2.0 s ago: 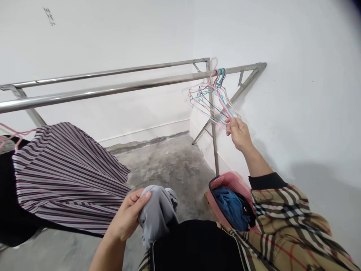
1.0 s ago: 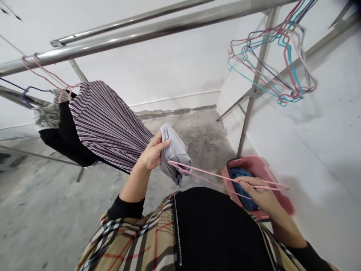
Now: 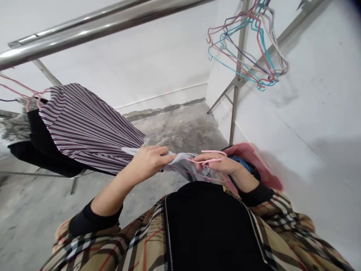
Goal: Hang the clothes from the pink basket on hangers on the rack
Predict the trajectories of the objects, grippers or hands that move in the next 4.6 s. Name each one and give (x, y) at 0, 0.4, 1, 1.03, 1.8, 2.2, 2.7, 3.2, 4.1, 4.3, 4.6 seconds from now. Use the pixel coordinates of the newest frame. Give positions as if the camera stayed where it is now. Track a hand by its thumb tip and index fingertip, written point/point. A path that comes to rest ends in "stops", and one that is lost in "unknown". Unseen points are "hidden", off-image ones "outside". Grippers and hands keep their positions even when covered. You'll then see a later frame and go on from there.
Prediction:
light grey shirt: (183, 166) (177, 166) (177, 153) (177, 153) (189, 149) (188, 156) (194, 132) (186, 99) (172, 106) (166, 102) (166, 101)
pink hanger: (206, 164) (200, 164) (177, 141) (176, 140) (173, 139) (186, 138) (177, 87) (156, 34) (143, 57) stops
left hand: (168, 158)/(178, 156) (161, 157)/(173, 156) (146, 148)/(154, 140) (146, 148)/(153, 140) (151, 144)/(155, 140) (157, 142)/(161, 139) (135, 111)/(137, 105) (142, 66)/(139, 56) (144, 104)/(140, 99) (139, 93)/(131, 89) (143, 78)/(141, 77)
right hand: (203, 165)/(192, 161) (202, 160)/(200, 159) (221, 142)/(217, 142) (222, 142)/(216, 142) (222, 141)/(218, 143) (216, 141)/(211, 144) (212, 88)/(207, 86) (186, 42)/(184, 49) (182, 93)/(185, 83) (181, 96)/(187, 86) (186, 98)/(192, 95)

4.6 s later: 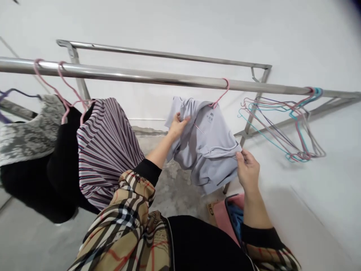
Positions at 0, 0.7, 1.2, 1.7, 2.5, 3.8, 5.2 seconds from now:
light grey shirt: (208, 145) (203, 150) (205, 144) (206, 149) (204, 149) (212, 153) (206, 149)
left hand: (190, 116)/(185, 113) (190, 144)/(184, 131) (193, 137)/(197, 135) (194, 136)/(197, 126) (217, 110)/(219, 115) (210, 131)/(209, 128) (204, 142)/(194, 131)
right hand: (238, 153)/(237, 148) (238, 156)/(240, 150) (235, 161)/(236, 155) (237, 157)/(234, 155) (240, 154)/(237, 163) (243, 158)/(238, 156) (223, 167)/(222, 162)

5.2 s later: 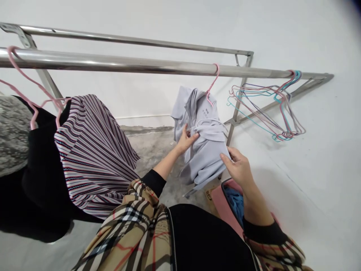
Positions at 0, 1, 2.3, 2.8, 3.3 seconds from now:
light grey shirt: (202, 139) (196, 138) (129, 148) (105, 149) (105, 149)
pink hanger: (208, 98) (208, 98) (96, 88) (159, 93) (159, 93)
left hand: (199, 133)/(187, 123) (187, 116)/(186, 114) unknown
right hand: (221, 154)/(219, 149) (222, 152)/(219, 152) (133, 157)/(138, 162) (185, 163)/(179, 158) (237, 210)/(238, 210)

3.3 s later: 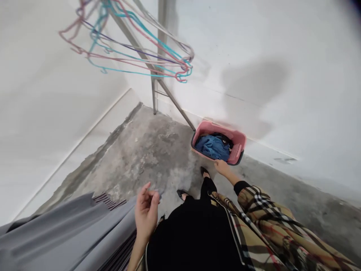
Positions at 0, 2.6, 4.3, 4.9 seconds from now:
blue shirt: (213, 147) (150, 194) (159, 160) (178, 158)
pink hanger with green tip: (121, 45) (118, 38) (152, 169) (171, 136)
left hand: (158, 194)/(151, 184) outside (114, 181)/(129, 176) (149, 197)/(151, 192)
right hand: (211, 164)/(212, 161) (162, 62)/(162, 57) (165, 188)/(164, 180) (173, 145)/(174, 142)

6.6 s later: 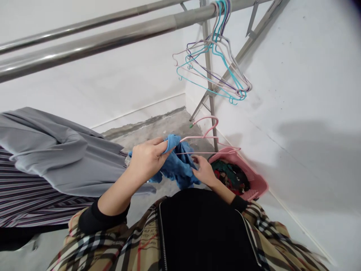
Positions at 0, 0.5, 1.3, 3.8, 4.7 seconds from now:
blue shirt: (176, 162) (177, 164) (180, 159) (196, 168) (178, 155)
pink hanger with green tip: (203, 142) (175, 145) (170, 145) (182, 142) (144, 114)
right hand: (193, 166)/(192, 159) (217, 150)/(216, 149) (214, 155)/(210, 155) (238, 157)/(236, 156) (195, 136)/(194, 134)

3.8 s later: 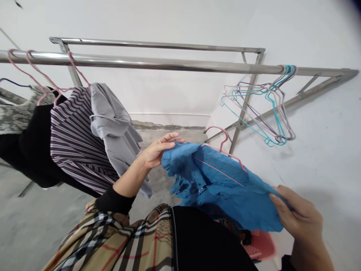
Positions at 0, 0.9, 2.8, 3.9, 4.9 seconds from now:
blue shirt: (220, 188) (204, 167) (143, 130) (131, 144) (131, 144)
pink hanger with green tip: (220, 158) (199, 122) hidden hidden hidden
red patterned garment: (233, 220) (233, 220) (233, 220) hidden (261, 190)
left hand: (176, 145)/(178, 137) (167, 146)/(161, 137) (173, 177)/(172, 175) (196, 210)/(189, 209) unknown
right hand: (270, 197)/(268, 194) (239, 158)/(235, 156) (182, 182)/(181, 176) unknown

